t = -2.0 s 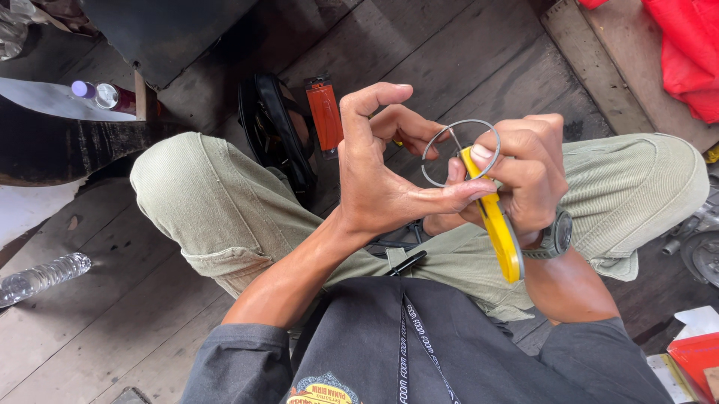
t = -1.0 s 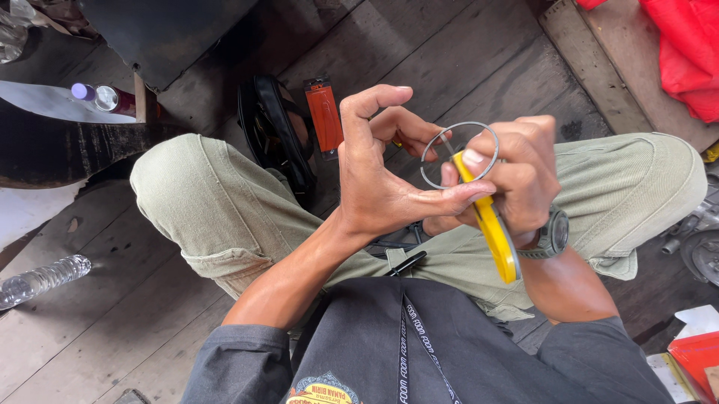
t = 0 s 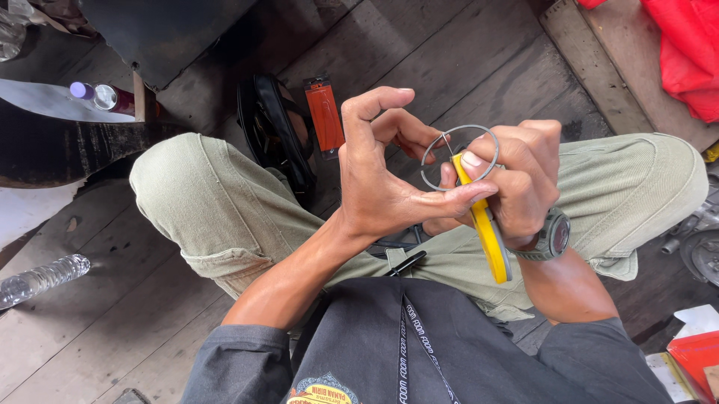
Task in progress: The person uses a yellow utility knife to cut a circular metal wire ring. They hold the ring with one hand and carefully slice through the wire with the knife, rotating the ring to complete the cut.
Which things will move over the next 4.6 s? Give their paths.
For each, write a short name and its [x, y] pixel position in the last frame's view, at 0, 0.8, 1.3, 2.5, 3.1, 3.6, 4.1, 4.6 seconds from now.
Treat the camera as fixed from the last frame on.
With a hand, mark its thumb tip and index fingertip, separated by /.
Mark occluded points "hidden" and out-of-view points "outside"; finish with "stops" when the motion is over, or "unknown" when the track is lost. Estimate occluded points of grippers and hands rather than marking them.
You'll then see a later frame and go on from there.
thin metal ring: [460, 158] [456, 152] [473, 142] [468, 147] [468, 149] [470, 152] [470, 154] [471, 158]
yellow utility knife: [482, 217] [503, 208] [528, 203] [495, 208] [487, 211] [491, 213] [499, 212] [506, 214]
left hand: [491, 191]/[406, 101] [490, 181]/[428, 86] [476, 182]/[470, 112] [479, 184]/[455, 122] [483, 187]/[455, 123] [482, 188]/[456, 127] [481, 192]/[455, 130] [476, 197]/[457, 132]
right hand: [453, 168]/[474, 165] [470, 151]/[505, 144] [503, 132]/[518, 132] [468, 159]/[496, 162] [454, 159]/[483, 163] [455, 168]/[485, 166] [462, 165]/[491, 158] [465, 180]/[497, 162]

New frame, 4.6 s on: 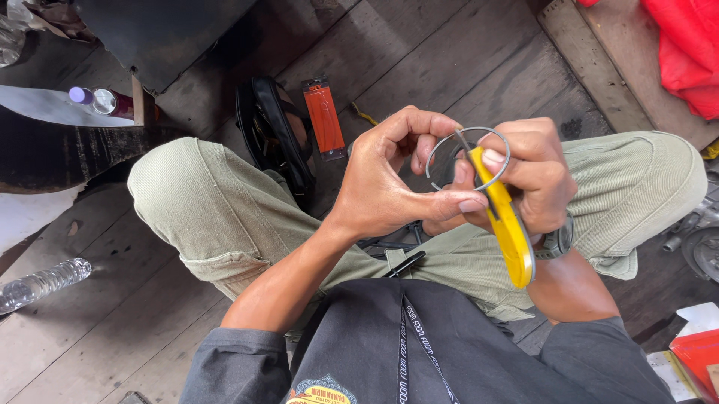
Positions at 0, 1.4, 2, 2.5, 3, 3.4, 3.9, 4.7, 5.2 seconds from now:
thin metal ring: [467, 159] [466, 160] [460, 153] [459, 152] [457, 150] [460, 147] [490, 147] [471, 148] [470, 144]
yellow utility knife: [503, 214] [497, 215] [489, 213] [481, 210] [481, 210] [512, 201] [559, 192] [527, 209] [518, 212]
left hand: [473, 198]/[453, 133] [475, 198]/[451, 131] [477, 188]/[437, 135] [479, 184]/[431, 138] [478, 182]/[430, 138] [480, 185]/[433, 132] [479, 186]/[449, 126] [437, 171]/[444, 91] [438, 169]/[440, 88]
right hand: [462, 181]/[494, 163] [462, 169]/[490, 168] [456, 164]/[482, 167] [455, 159]/[480, 168] [452, 159]/[482, 170] [474, 157]/[508, 139] [511, 133]/[534, 124] [482, 159]/[519, 155] [473, 160]/[508, 160]

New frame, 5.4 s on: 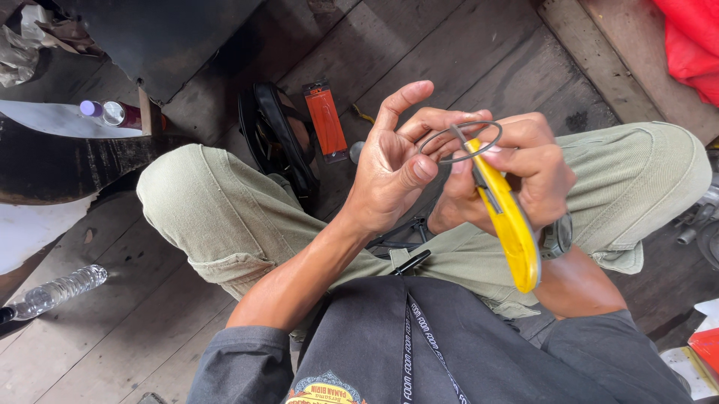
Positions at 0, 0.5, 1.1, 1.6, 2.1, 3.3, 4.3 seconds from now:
yellow utility knife: [506, 211] [505, 211] [511, 210] [495, 214] [504, 211] [550, 198] [570, 193]
left hand: [429, 168]/[429, 89] [431, 167]/[433, 94] [432, 166]/[434, 95] [435, 166]/[434, 98] [435, 161]/[433, 94] [437, 166]/[453, 90] [454, 175]/[471, 114]
right hand: [459, 161]/[494, 158] [462, 156]/[493, 158] [469, 151]/[496, 157] [453, 162]/[484, 162] [461, 154]/[489, 158] [493, 136]/[494, 118] [511, 130]/[510, 115]

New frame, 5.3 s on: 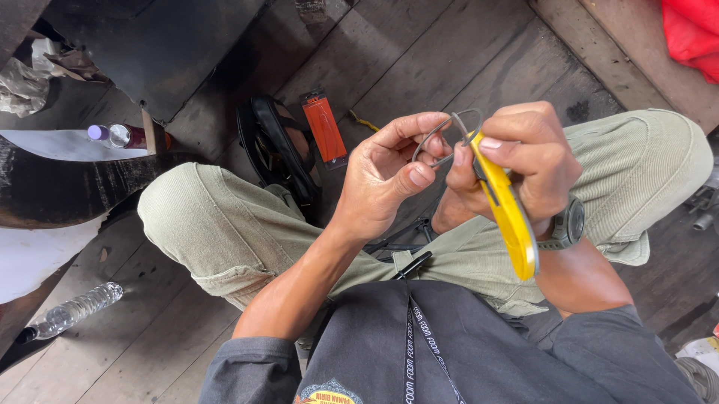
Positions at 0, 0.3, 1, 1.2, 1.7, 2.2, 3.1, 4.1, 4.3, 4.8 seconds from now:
yellow utility knife: [506, 203] [499, 205] [515, 209] [498, 203] [473, 209] [482, 207] [485, 206] [481, 210] [489, 207] [497, 204]
left hand: [429, 169]/[442, 120] [430, 169]/[438, 120] [431, 172]/[429, 114] [443, 183]/[429, 119] [451, 188]/[431, 126] [452, 185]/[430, 124] [442, 176]/[430, 125] [430, 168]/[431, 125] [441, 179]/[431, 123] [450, 190]/[430, 123]
right hand: [463, 145]/[496, 151] [451, 159]/[482, 153] [471, 148]/[503, 156] [447, 151]/[488, 158] [434, 186]/[458, 167] [444, 158]/[470, 162] [434, 165]/[473, 160] [431, 169]/[460, 162] [433, 167]/[477, 156] [451, 149]/[479, 147]

